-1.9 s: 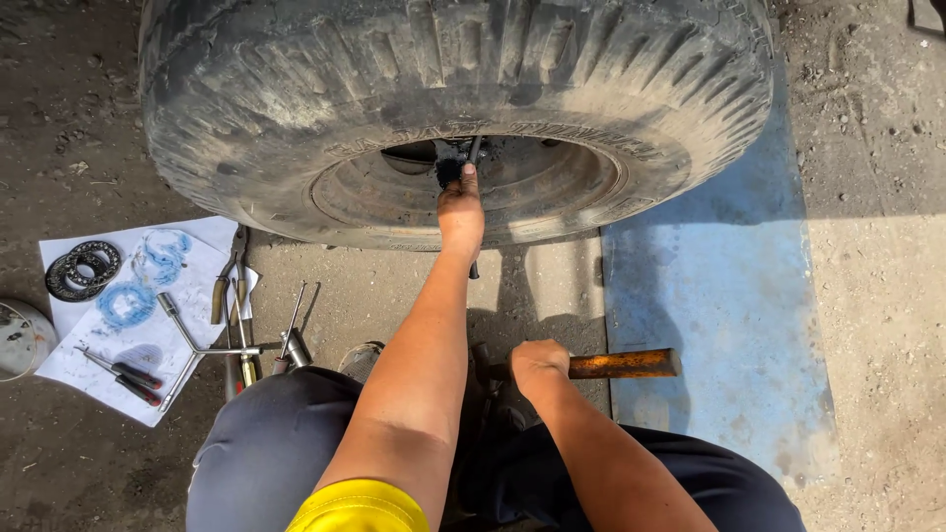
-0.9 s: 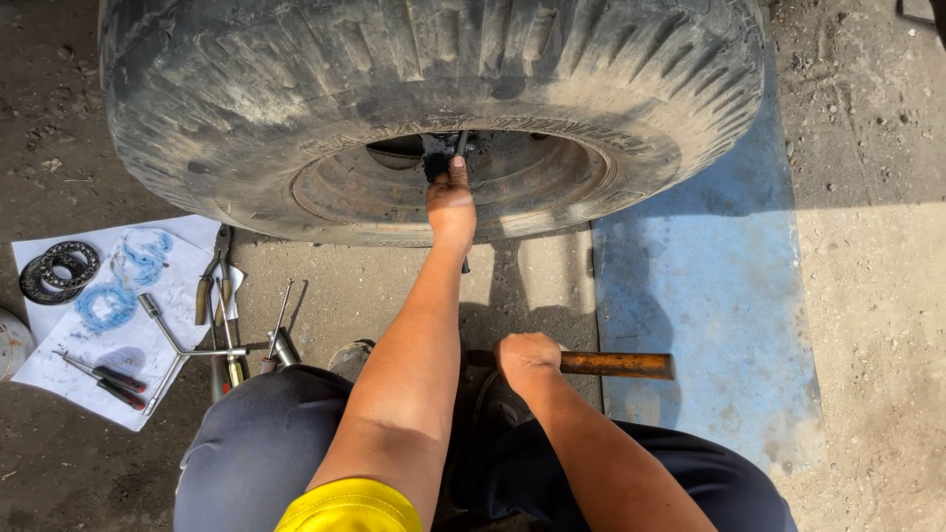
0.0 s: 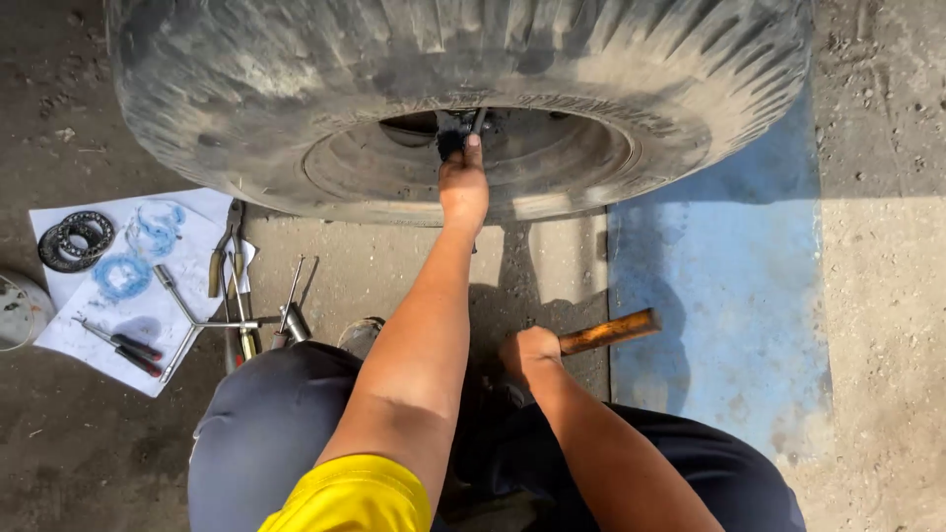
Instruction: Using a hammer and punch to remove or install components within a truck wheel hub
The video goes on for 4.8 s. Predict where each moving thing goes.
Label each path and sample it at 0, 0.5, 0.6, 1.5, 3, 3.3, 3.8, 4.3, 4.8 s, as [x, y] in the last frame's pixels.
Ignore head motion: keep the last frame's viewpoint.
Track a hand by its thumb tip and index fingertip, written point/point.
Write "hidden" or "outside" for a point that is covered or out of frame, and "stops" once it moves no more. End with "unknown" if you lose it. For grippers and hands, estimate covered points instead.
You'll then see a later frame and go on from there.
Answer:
ball-peen hammer with wooden handle: [568, 343] [570, 362] [572, 352] [570, 371] [722, 313] [717, 319] [677, 297] [644, 295] [813, 343]
steel punch (chisel): [475, 180] [477, 203] [479, 193] [473, 209] [397, 225] [437, 196] [486, 169] [524, 131] [518, 137]
left hand: [481, 164]/[476, 175] [484, 152]/[481, 175] [481, 150]/[481, 172] [476, 152]/[479, 175] [421, 165]/[430, 196] [431, 136]/[449, 156] [455, 139]/[460, 124] [481, 120]/[481, 111] [470, 119]/[477, 112]
right hand: [521, 355]/[524, 366] [523, 350]/[523, 361] [520, 348]/[519, 360] [528, 351]/[526, 357] [650, 316]/[664, 314] [639, 320]/[647, 313] [643, 303]/[657, 297] [612, 281]/[627, 322] [703, 292]/[686, 328]

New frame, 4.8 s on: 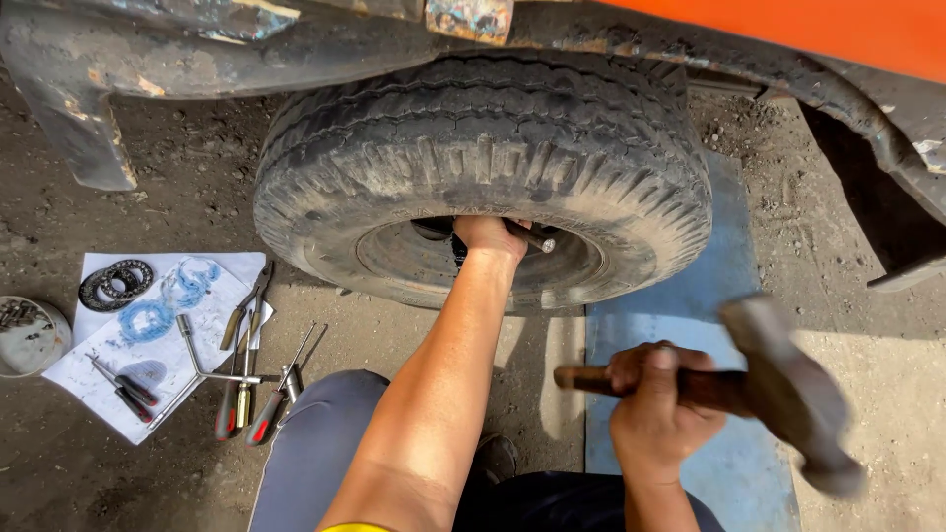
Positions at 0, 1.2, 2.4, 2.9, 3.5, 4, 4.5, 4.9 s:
ball-peen hammer with wooden handle: [717, 390] [616, 337] [621, 343] [588, 351] [563, 351] [571, 335] [681, 360] [639, 351]
steel punch (chisel): [522, 232] [495, 288] [496, 259] [515, 233] [502, 232] [517, 215] [455, 307] [467, 281]
left hand: [487, 214]/[494, 210] [455, 243]/[480, 251] [469, 225]/[484, 218] [487, 202]/[487, 205] [463, 230]/[466, 232] [481, 196]/[486, 196] [473, 258]/[482, 286] [485, 279]/[472, 280]
right hand: [646, 350]/[635, 376] [582, 313]/[578, 326] [591, 328]/[586, 346] [563, 338]/[579, 377] [554, 333]/[547, 357] [555, 324]/[548, 351] [647, 335]/[634, 358] [604, 334]/[595, 360]

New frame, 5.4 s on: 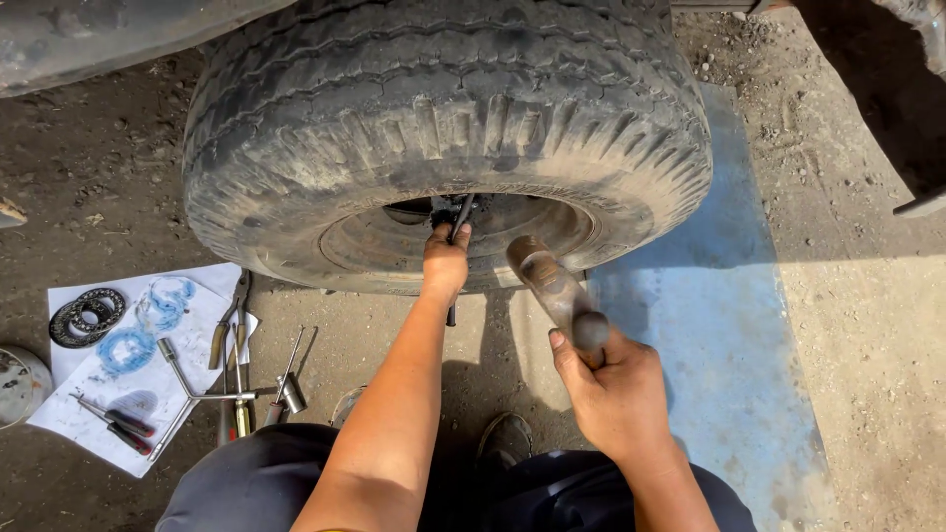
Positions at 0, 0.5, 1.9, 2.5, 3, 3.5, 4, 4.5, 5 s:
ball-peen hammer with wooden handle: [588, 343] [636, 369] [557, 364] [557, 388] [541, 412] [541, 402] [556, 385] [548, 405] [548, 402]
steel punch (chisel): [455, 254] [455, 256] [456, 221] [466, 239] [459, 252] [456, 248] [460, 257] stops
left hand: [465, 224]/[466, 237] [453, 211]/[467, 237] [458, 205]/[463, 230] [466, 208]/[473, 230] [462, 207]/[469, 230] [455, 203]/[464, 225] [461, 208]/[469, 232] stops
right hand: [562, 343]/[598, 374] [583, 366]/[568, 348] [501, 355]/[504, 365] [507, 386]/[511, 395] [504, 371]/[511, 378] [494, 401]/[498, 407] [511, 348]/[509, 360] [493, 387]/[499, 399] [500, 390]/[497, 390]

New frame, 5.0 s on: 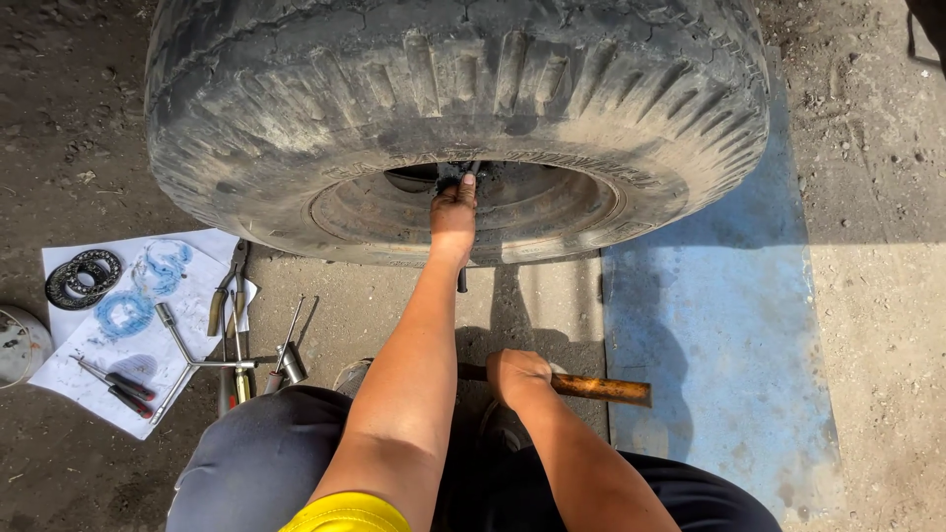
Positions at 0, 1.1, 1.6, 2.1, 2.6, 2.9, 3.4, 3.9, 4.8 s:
ball-peen hammer with wooden handle: [556, 383] [567, 369] [547, 390] [555, 372] [577, 351] [549, 392] [566, 374] [676, 418] [557, 361]
steel punch (chisel): [466, 226] [461, 227] [464, 224] [461, 226] [470, 210] [460, 219] [465, 226] [471, 220] [389, 292]
left hand: [469, 175]/[476, 203] [467, 174]/[475, 203] [465, 174]/[473, 202] [464, 172]/[472, 202] [465, 173]/[473, 202] [465, 166]/[473, 193] [468, 168]/[477, 198] [485, 202]/[478, 232] [415, 356]/[405, 326]
right hand: [506, 369]/[502, 368] [529, 363]/[527, 369] [506, 383]/[502, 382] [514, 361]/[507, 370] [516, 360]/[516, 366] [505, 367]/[508, 381] [528, 377]/[527, 364] [595, 395]/[574, 397] [470, 373]/[475, 338]

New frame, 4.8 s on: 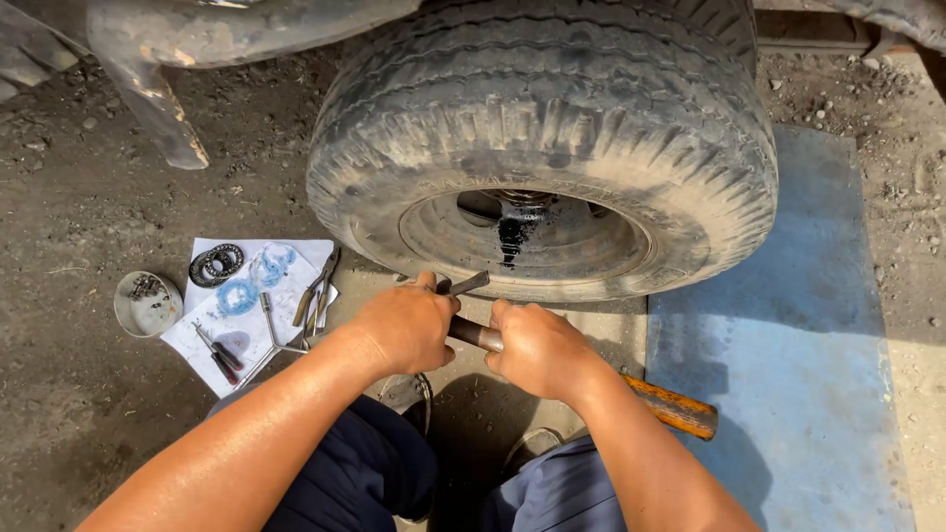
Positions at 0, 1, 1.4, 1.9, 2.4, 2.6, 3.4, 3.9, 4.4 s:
ball-peen hammer with wooden handle: [569, 369] [388, 333] [395, 332] [403, 326] [407, 323] [411, 324] [451, 327] [455, 326] [491, 327]
steel punch (chisel): [440, 293] [307, 307] [323, 307] [328, 305] [350, 299] [358, 300] [401, 305] [408, 303] [418, 305]
left hand: [452, 346]/[448, 325] [354, 344]/[354, 332] [365, 344]/[361, 333] [370, 342]/[359, 334] [375, 344]/[358, 330] [381, 346]/[363, 331] [410, 345]/[399, 339] [416, 339]/[407, 331] [425, 338]/[420, 333]
right hand: [492, 359]/[502, 337] [517, 209]/[531, 210] [489, 210]/[496, 219] [480, 206]/[490, 224] [477, 209]/[487, 219] [478, 215]/[476, 230] [486, 214]/[497, 216] [499, 223]/[502, 206] [487, 214]/[482, 218]

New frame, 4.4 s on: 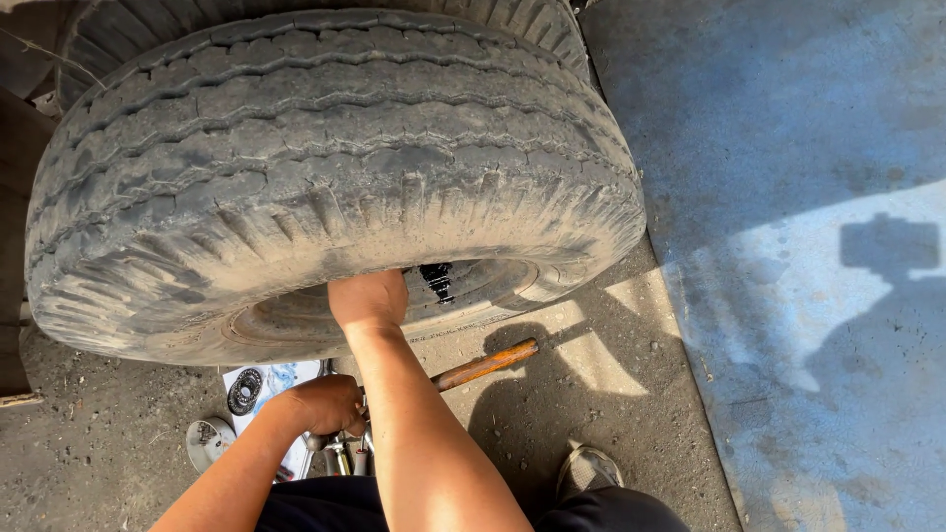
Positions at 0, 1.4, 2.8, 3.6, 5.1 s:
ball-peen hammer with wooden handle: [433, 384] [427, 384] [430, 382] [429, 382] [291, 465]
steel punch (chisel): [333, 402] hidden hidden hidden [214, 471]
left hand: [352, 434]/[347, 430] [355, 421]/[357, 415] [363, 425]/[360, 417] [367, 426]/[365, 419] [257, 505]/[263, 464]
right hand: [344, 286]/[340, 293] [340, 283]/[345, 292] [346, 282]/[349, 292] [345, 277]/[358, 288] [299, 489]/[319, 467]

